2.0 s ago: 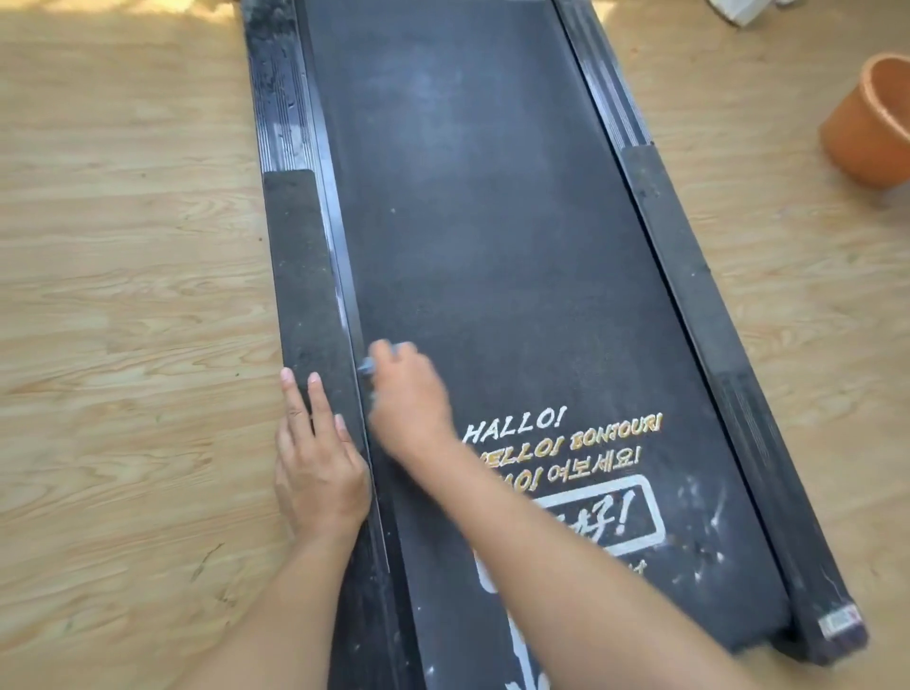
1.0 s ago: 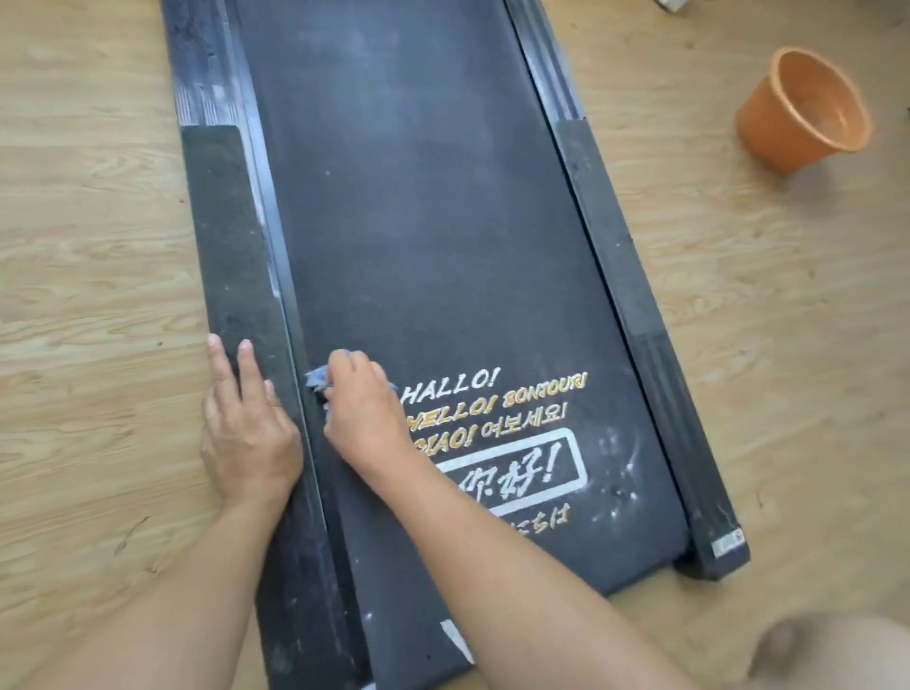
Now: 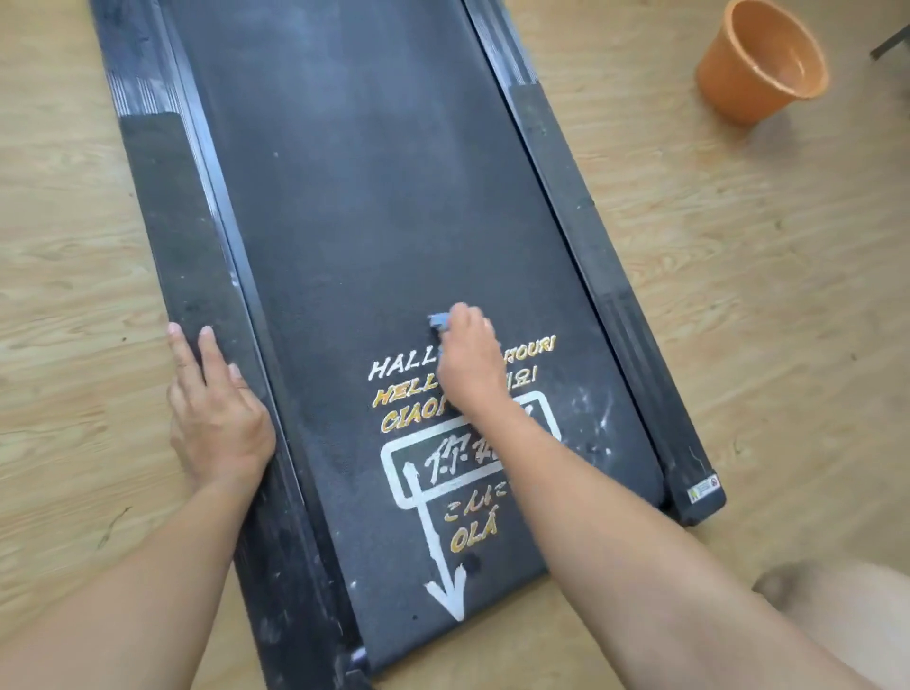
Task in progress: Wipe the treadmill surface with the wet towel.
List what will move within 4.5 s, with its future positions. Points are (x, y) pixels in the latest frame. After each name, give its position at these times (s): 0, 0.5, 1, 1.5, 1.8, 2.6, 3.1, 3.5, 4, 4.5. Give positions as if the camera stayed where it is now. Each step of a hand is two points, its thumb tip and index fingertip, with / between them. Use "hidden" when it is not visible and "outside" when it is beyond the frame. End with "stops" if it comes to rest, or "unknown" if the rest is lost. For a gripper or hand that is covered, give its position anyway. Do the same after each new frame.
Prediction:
small blue striped towel: (441, 324) (418, 342) (474, 348) (380, 362) (317, 478) (372, 583) (376, 430) (373, 404) (393, 527) (361, 405)
left hand: (232, 373)/(207, 336) (234, 371)/(209, 330) (229, 374)/(206, 334) (232, 371)/(207, 330) (276, 374)/(274, 334) (260, 386)/(287, 345) (288, 386)/(287, 347) (302, 398)/(284, 348) (301, 392)/(287, 344) (294, 390)/(284, 342)
right hand: (451, 338)/(450, 326) (428, 345)/(433, 346) (486, 354)/(488, 350) (397, 370)/(395, 371) (334, 485)/(329, 480) (398, 600)/(380, 597) (395, 436)/(393, 433) (390, 405)/(388, 404) (413, 544)/(402, 541) (372, 409)/(378, 412)

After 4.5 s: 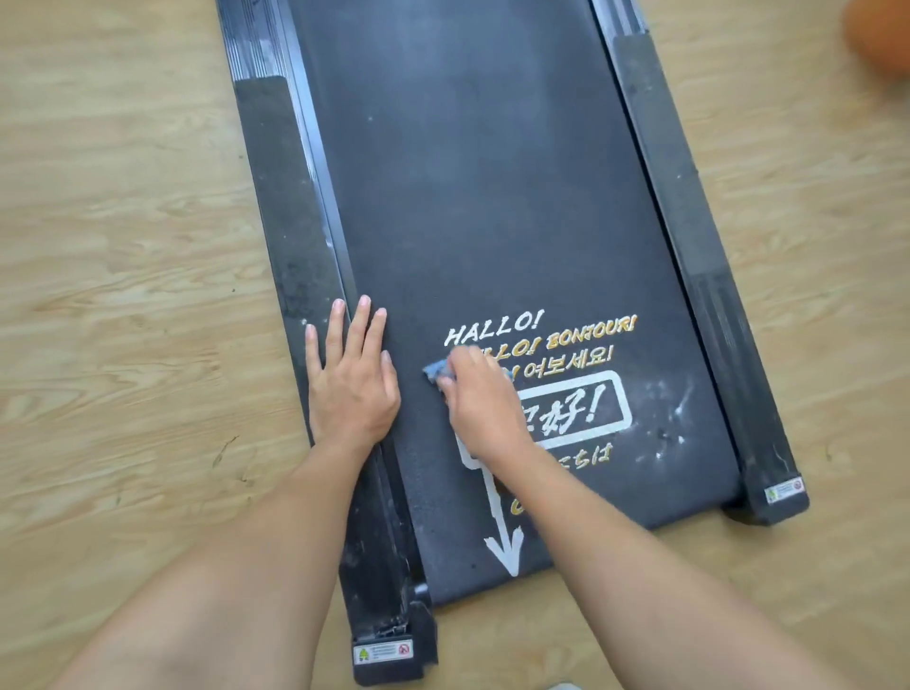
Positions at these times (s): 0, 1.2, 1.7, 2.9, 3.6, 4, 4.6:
small blue striped towel: (438, 371) (486, 312) (556, 466) (588, 379) (613, 360) (643, 375) (707, 452)
right hand: (449, 376)/(454, 380) (499, 316)/(502, 319) (565, 474)/(567, 475) (601, 389)/(604, 391) (623, 370)/(625, 372) (650, 381)/(649, 388) (710, 456)/(713, 461)

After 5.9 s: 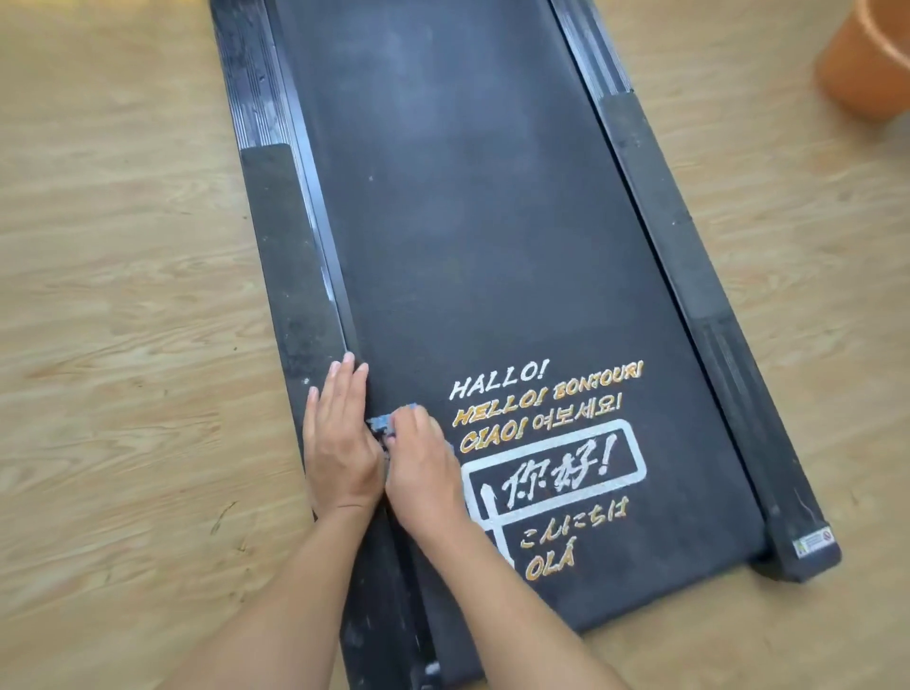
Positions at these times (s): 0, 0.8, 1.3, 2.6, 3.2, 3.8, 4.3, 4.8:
small blue striped towel: (384, 424) (377, 426) (671, 361) (513, 449) (665, 430) (415, 533) (705, 456) (431, 536)
left hand: (352, 417)/(355, 367) (334, 407)/(334, 372) (371, 404)/(354, 371) (353, 402)/(359, 383) (374, 396)/(353, 386) (378, 395)/(357, 383) stops
right hand: (394, 438)/(393, 436) (396, 430)/(388, 428) (678, 368)/(670, 361) (530, 469)/(518, 458) (678, 439)/(680, 434) (408, 575)/(396, 552) (715, 469)/(714, 466) (457, 555)/(445, 541)

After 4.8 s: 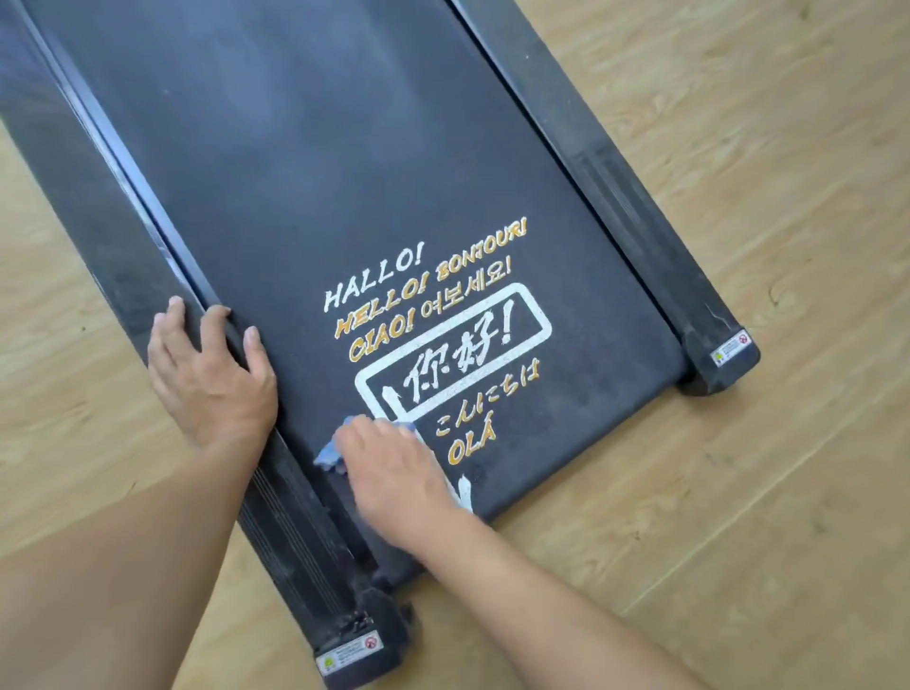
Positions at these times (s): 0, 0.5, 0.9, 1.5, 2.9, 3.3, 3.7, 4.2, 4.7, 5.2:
small blue striped towel: (336, 451) (491, 347) (396, 480) (318, 469) (450, 521) (398, 443) (400, 447) (479, 486) (522, 474) (524, 421)
left hand: (241, 332)/(213, 319) (331, 447)/(326, 407) (277, 472)/(263, 410) (288, 467)/(268, 418) (289, 465)/(284, 421) (351, 477)/(291, 437) (352, 475)/(291, 437) (353, 476)/(293, 437) (355, 464)/(295, 438) (355, 452)/(301, 442)
right hand: (368, 461)/(353, 453) (507, 350)/(508, 351) (365, 516)/(347, 514) (329, 469)/(327, 462) (464, 524)/(462, 515) (414, 440)/(415, 432) (414, 445)/(414, 434) (498, 490)/(491, 479) (542, 493)/(529, 475) (541, 434)/(538, 418)

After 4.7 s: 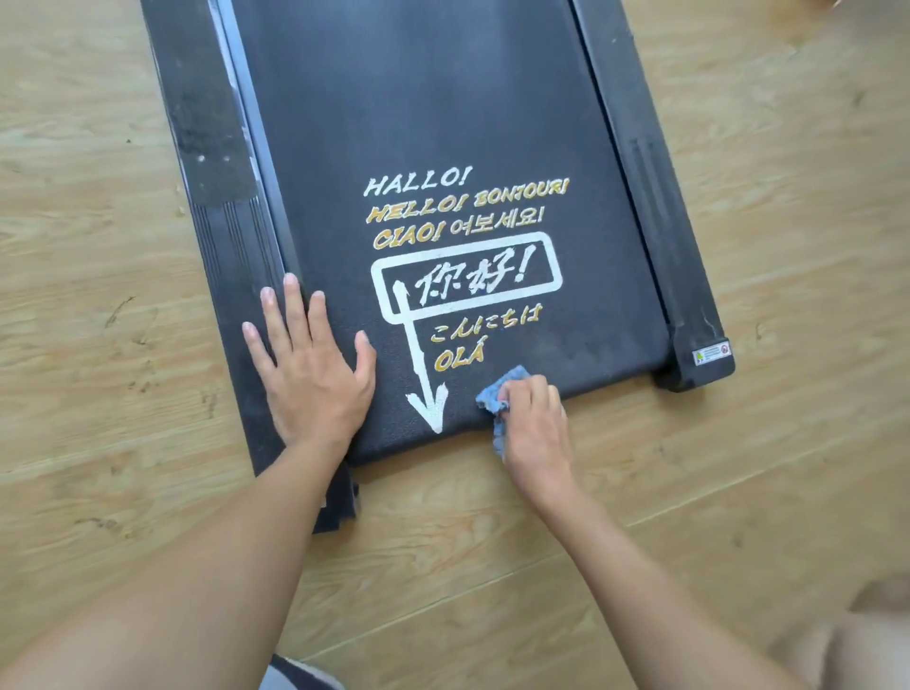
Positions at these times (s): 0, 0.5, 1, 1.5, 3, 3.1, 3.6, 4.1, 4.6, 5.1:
small blue striped towel: (499, 400) (515, 355) (511, 282) (547, 290) (642, 317) (641, 309) (337, 331) (635, 311) (350, 417) (643, 335)
left hand: (354, 333)/(306, 293) (356, 324)/(309, 302) (358, 322)/(315, 300) (356, 322)/(316, 301) (359, 328)/(319, 302) (354, 324)/(322, 300) (305, 311)/(312, 298) (315, 305)/(316, 296) (309, 309)/(309, 299) (319, 307)/(314, 294)
right hand: (512, 421)/(504, 404) (527, 370)/(528, 356) (522, 299)/(520, 284) (565, 296)/(561, 290) (661, 332)/(658, 318) (652, 317)/(657, 306) (354, 377)/(338, 360) (646, 324)/(647, 316) (390, 438)/(365, 423) (654, 363)/(654, 341)

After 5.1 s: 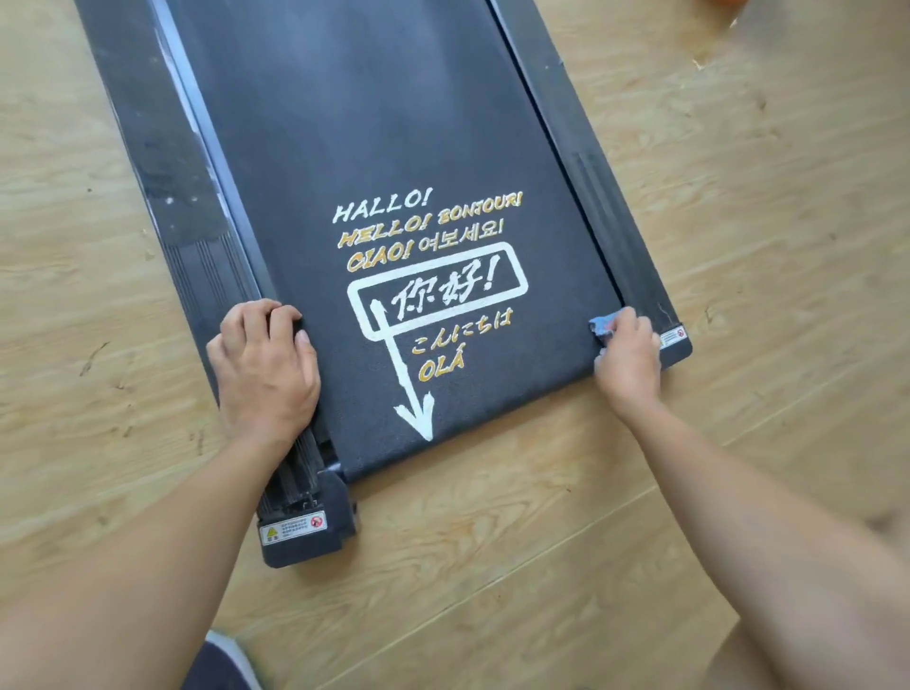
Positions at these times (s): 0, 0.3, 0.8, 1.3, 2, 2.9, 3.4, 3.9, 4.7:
small blue striped towel: (603, 329) (442, 386) (461, 337) (637, 311) (590, 411) (749, 402) (682, 417) (545, 414) (535, 330)
left hand: (296, 335)/(289, 323) (294, 341)/(289, 326) (330, 307)/(373, 299) (656, 297)/(647, 265) (641, 224)/(631, 240) (727, 469)/(710, 314) (689, 413)/(643, 427) (493, 328)/(542, 363) (323, 371)/(331, 333)
right hand: (617, 353)/(614, 333) (456, 417)/(447, 389) (496, 310)/(486, 311) (677, 222)/(632, 250) (604, 366)/(601, 374) (843, 288)/(697, 338) (763, 380)/(700, 262) (781, 274)/(701, 263) (503, 350)/(518, 315)

